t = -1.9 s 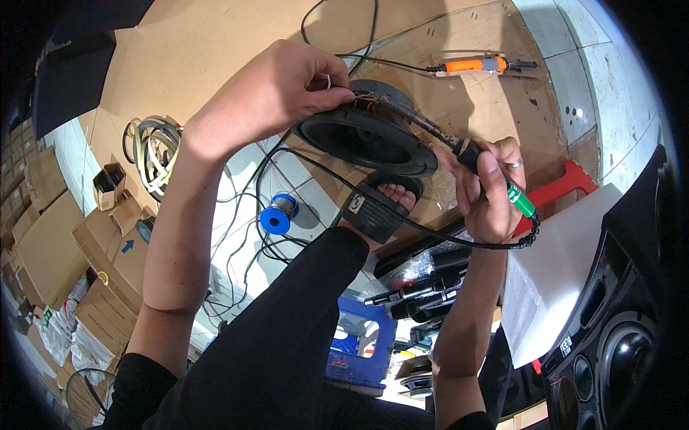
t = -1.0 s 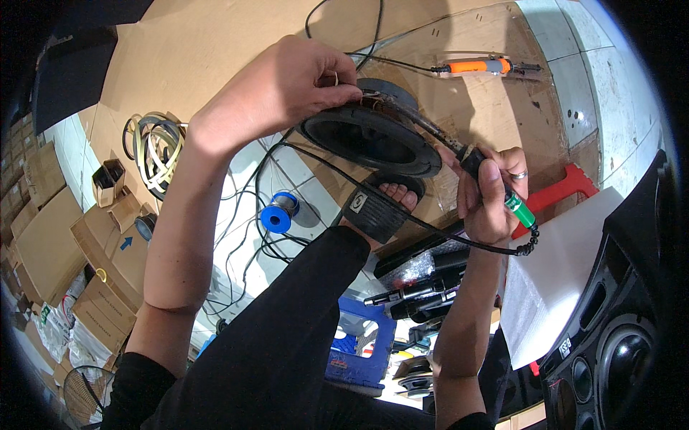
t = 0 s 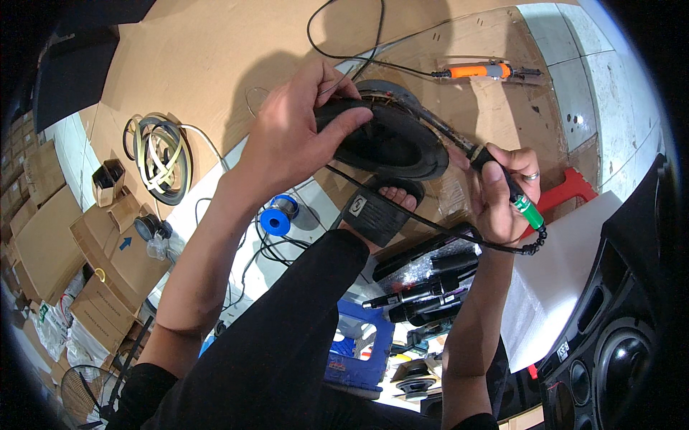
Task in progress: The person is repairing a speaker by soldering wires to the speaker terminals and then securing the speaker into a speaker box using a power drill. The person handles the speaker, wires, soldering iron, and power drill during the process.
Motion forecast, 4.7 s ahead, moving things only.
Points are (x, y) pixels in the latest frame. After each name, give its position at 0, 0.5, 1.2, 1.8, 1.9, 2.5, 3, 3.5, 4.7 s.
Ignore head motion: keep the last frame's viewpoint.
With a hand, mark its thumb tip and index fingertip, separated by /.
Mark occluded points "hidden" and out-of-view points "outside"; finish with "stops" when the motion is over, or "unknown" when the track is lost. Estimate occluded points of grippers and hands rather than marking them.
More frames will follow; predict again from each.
black round speaker driver: (381, 132) (382, 130) (401, 147) (406, 149) (406, 149) (411, 154) (413, 155) stops
green and black soldering iron: (479, 157) (480, 155) (479, 208) (471, 212) (471, 211) (470, 211) (472, 208) (477, 211) (469, 216)
thin piece of solder wire: (250, 99) (249, 95) (284, 87) (294, 87) (295, 87) (307, 88) hidden hidden hidden
left hand: (364, 115)/(335, 100) (378, 125)/(336, 103) (401, 143)/(377, 102) (409, 152)/(385, 107) (408, 153)/(385, 107) (412, 156)/(391, 113) (414, 155)/(395, 116) (414, 156)/(400, 118) (416, 157)/(403, 120)
right hand: (488, 165)/(494, 158) (494, 164)/(496, 157) (497, 219)/(494, 205) (464, 231)/(481, 215) (458, 229)/(479, 215) (461, 227)/(479, 211) (461, 227)/(479, 213) (467, 227)/(485, 212) (454, 233)/(475, 219)

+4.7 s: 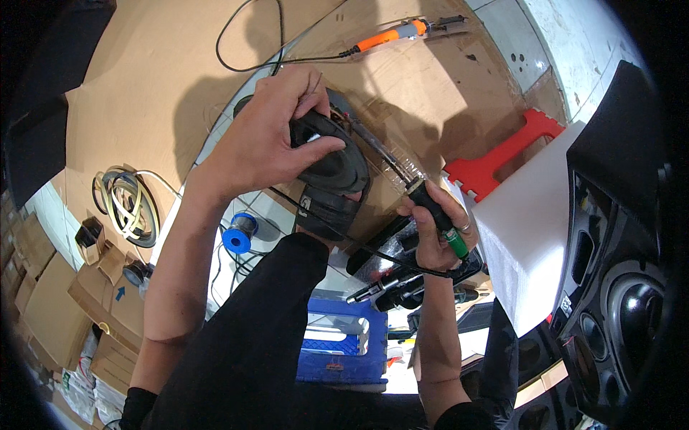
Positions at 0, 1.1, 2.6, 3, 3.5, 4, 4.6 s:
green and black soldering iron: (416, 188) (414, 190) (427, 185) (425, 172) (422, 172) (428, 170) (421, 171)
thin piece of solder wire: hidden hidden hidden hidden (216, 106) (273, 116) (316, 79)
left hand: (332, 144)/(299, 112) (335, 144)/(309, 112) (348, 142)/(304, 108) (319, 105)/(294, 107) (309, 100)/(283, 106) (310, 76)/(305, 87) (311, 89)/(302, 93)
right hand: (404, 210)/(423, 189) (401, 213)/(419, 191) (425, 206)/(439, 184) (439, 188)/(435, 165) (440, 187)/(434, 165) (451, 171)/(433, 165) (436, 177)/(432, 175)

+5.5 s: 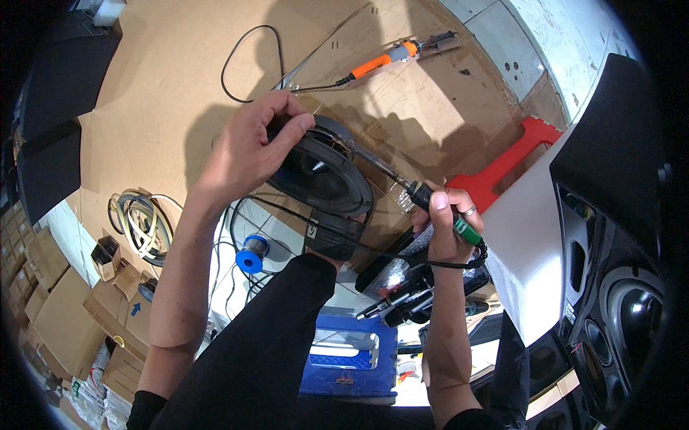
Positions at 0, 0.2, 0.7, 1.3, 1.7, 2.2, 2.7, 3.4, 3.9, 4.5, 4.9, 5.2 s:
green and black soldering iron: (419, 192) (417, 193) (416, 194) (413, 198) (409, 202) (407, 204) (409, 198) (412, 201) (406, 202) (406, 202) (405, 204) (400, 208)
thin piece of solder wire: (313, 114) (313, 114) (314, 114) (316, 114) (314, 116) (318, 120) stops
right hand: (435, 195)/(430, 198) (435, 194)/(430, 201) (432, 202)/(431, 195) (422, 213)/(426, 194) (402, 222)/(421, 195) (400, 225)/(417, 200) (407, 217)/(422, 194) (410, 219)/(422, 199) (404, 222)/(417, 200) (403, 222)/(419, 199) (397, 225)/(415, 205) (392, 227)/(412, 208)

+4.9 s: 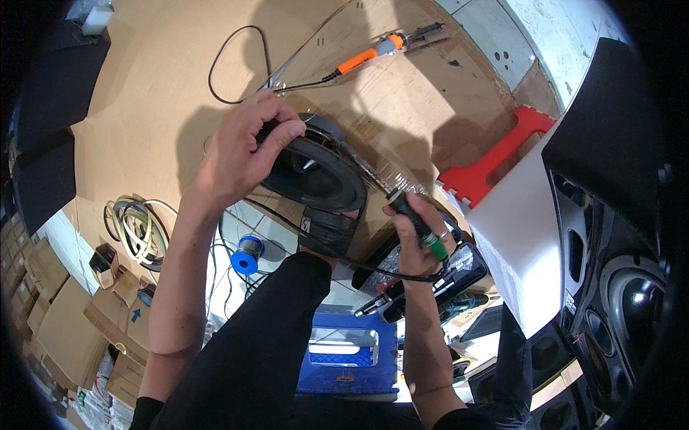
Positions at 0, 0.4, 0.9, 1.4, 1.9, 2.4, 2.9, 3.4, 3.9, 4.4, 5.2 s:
black round speaker driver: (311, 164) (311, 164) (313, 164) (306, 166) (314, 146) (306, 138) (306, 138) (317, 137) (302, 194) (80, 301) hidden
green and black soldering iron: (396, 199) (392, 203) (401, 193) (411, 185) (426, 190) (435, 195) (382, 206) (393, 271) (424, 204) (428, 89) hidden
thin piece of solder wire: (307, 120) (306, 121) (310, 121) (295, 120) (294, 79) (286, 133) (90, 189) hidden hidden hidden hidden
left hand: (299, 126)/(287, 129) (299, 127)/(287, 128) (301, 127)/(289, 130) (284, 126)/(276, 132) (287, 85)/(288, 90) (325, 55)/(328, 58) (45, 179)/(51, 169) (262, 95)/(262, 84) (251, 146)/(246, 143) (45, 324)/(51, 295) unknown
right hand: (389, 220)/(407, 199) (384, 222)/(403, 202) (405, 212)/(414, 190) (406, 206)/(421, 188) (416, 225)/(438, 195) (411, 251)/(439, 210) (323, 258)/(331, 239) (354, 307)/(365, 306) (395, 234)/(415, 219) (408, 114)/(426, 88) outside

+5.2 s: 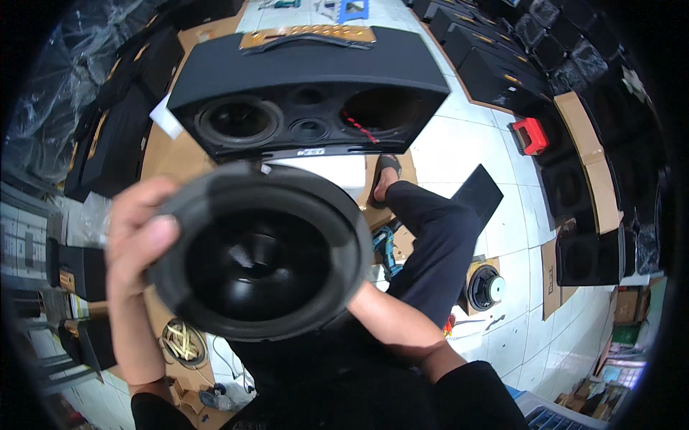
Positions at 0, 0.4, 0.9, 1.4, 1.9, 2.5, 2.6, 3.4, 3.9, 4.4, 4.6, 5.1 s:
black round speaker driver: (258, 249) (385, 230) (388, 248) (388, 240) (378, 256) (362, 259) (362, 254) (345, 251) (340, 259) (318, 291) (321, 303) (325, 325)
left hand: (154, 237)/(165, 202) (339, 182)/(338, 183) (359, 251)/(344, 229) (354, 243)/(337, 219) (338, 254)/(331, 225) (323, 267)/(306, 240) (323, 261)/(306, 236) (310, 254)/(301, 226) (308, 265)/(298, 242) (288, 311)/(277, 287) (294, 331)/(278, 302) (305, 357)/(276, 323)
right hand: (308, 218)/(274, 216) (398, 231)/(379, 214) (436, 229)/(414, 226) (409, 242)/(417, 213) (397, 264)/(405, 237) (384, 254)/(392, 198) (382, 247)/(385, 187) (368, 262)/(383, 217) (368, 266)/(379, 219) (350, 310)/(369, 290) (350, 326)/(362, 308) (363, 361)/(368, 335)

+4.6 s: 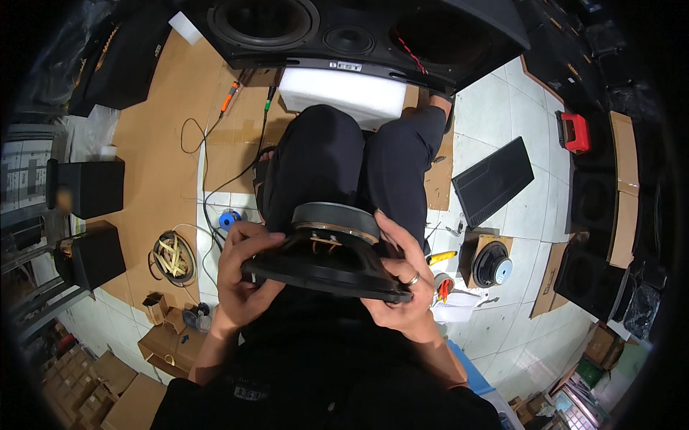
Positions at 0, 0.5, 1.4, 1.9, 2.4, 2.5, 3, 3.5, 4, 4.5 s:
black round speaker driver: (328, 256) (326, 285) (345, 273) (354, 274) (362, 262) (323, 269) (225, 267) (226, 253) (235, 263) (225, 272)
left hand: (288, 277)/(274, 239) (294, 311)/(267, 264) (306, 280)/(294, 254) (309, 262)/(302, 244) (281, 286)/(286, 242) (239, 316)/(250, 234) (191, 310)/(211, 259) (180, 298)/(191, 267) (198, 300)/(200, 269) (165, 305)/(163, 262)
right hand: (356, 286)/(376, 267) (360, 331)/(373, 299) (393, 282)/(383, 260) (425, 275)/(396, 252) (499, 249)/(477, 213) (462, 269)/(465, 212) (231, 231)/(271, 198) (264, 184)/(268, 172) (280, 208)/(273, 192) (296, 258)/(262, 237)

